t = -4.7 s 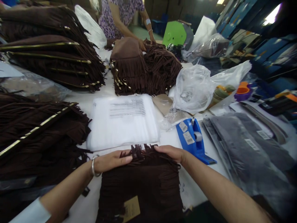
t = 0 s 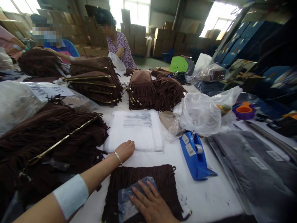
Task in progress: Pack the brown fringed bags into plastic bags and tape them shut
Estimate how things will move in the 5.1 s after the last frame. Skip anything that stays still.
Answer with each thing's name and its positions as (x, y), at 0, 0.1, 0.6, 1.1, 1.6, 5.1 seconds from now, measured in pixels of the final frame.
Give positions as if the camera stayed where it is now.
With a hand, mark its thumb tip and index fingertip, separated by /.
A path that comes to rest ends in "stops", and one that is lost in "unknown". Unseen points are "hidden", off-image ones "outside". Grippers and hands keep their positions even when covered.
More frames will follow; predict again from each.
brown fringed bag: (144, 186) (143, 184) (143, 180) (140, 174) stops
clear plastic packing bag: (135, 130) (136, 129) (135, 129) (134, 130) (134, 131) (144, 189)
small clear plastic sheet: (135, 198) (134, 195) (135, 189) (141, 178) stops
left hand: (131, 147)/(134, 149) (131, 147)/(133, 150) (133, 143)/(131, 145) (135, 139)/(131, 143) (131, 126)/(132, 127) outside
right hand: outside/(132, 197) outside/(132, 197) (136, 208)/(131, 198) (138, 183)/(133, 176) (147, 140)/(147, 135) (190, 221)/(173, 214)

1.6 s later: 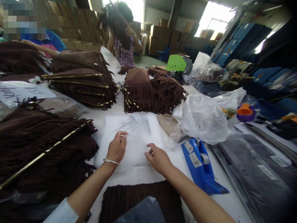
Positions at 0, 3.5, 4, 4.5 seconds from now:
brown fringed bag: (141, 199) (141, 199) (144, 196) outside
clear plastic packing bag: (131, 141) outside (143, 213) outside
small clear plastic sheet: (142, 212) (142, 212) (141, 205) outside
left hand: (128, 137)/(128, 137) outside outside outside
right hand: (146, 153)/(146, 146) outside outside outside

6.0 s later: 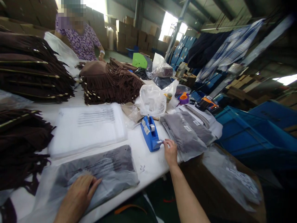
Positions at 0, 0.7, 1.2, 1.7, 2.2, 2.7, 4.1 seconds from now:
brown fringed bag: (93, 178) (98, 174) (93, 177) (95, 177) (89, 179) (88, 186) (96, 183)
clear plastic packing bag: (88, 180) (91, 182) (85, 186) (88, 185) (80, 190) (79, 194) (92, 189)
left hand: (102, 183)/(97, 184) (98, 182)/(94, 186) (97, 183)/(94, 186) (98, 183)/(94, 186) (92, 189)/(95, 181) (92, 207)/(97, 196) (43, 213)/(43, 214)
right hand: (164, 141)/(161, 142) (137, 163)/(138, 145) (114, 172)/(109, 158) unknown

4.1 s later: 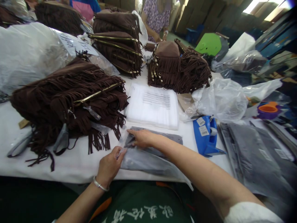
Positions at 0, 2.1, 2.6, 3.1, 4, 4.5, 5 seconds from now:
brown fringed bag: (152, 152) (153, 150) (153, 148) (152, 151) (157, 148) (155, 145) (157, 144)
clear plastic packing bag: (151, 155) (152, 153) (151, 150) (151, 154) (153, 152) (150, 149) (154, 147)
left hand: (124, 151)/(122, 151) (122, 151)/(122, 150) (123, 151)/(121, 151) (124, 151)/(122, 151) (172, 156)/(168, 158) (170, 157)/(172, 152) (166, 158)/(172, 152)
right hand: (134, 145)/(129, 130) (223, 155)/(222, 157) unknown

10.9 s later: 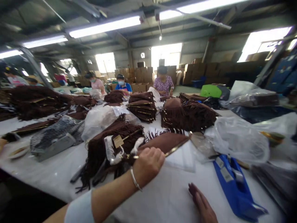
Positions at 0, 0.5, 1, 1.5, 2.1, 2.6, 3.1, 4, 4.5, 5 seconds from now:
brown fringed bag: (162, 142) (175, 188) (175, 191) (169, 192) (168, 191) (172, 191) (174, 187) (174, 189) (174, 189) (176, 183)
left hand: (160, 160)/(161, 158) (149, 208)/(156, 200) (142, 185)/(140, 174) (121, 217)/(121, 216) outside (139, 217)/(141, 221) (151, 188)/(148, 200) outside (138, 185)/(137, 187) (155, 166)/(154, 163)
right hand: (195, 193)/(191, 184) (205, 206)/(204, 206) (159, 220)/(155, 211) (150, 219)/(151, 222) (151, 205)/(150, 202) outside/(164, 220) (169, 205)/(160, 196) (164, 213)/(152, 195) (162, 218)/(159, 196) (157, 216)/(156, 188)

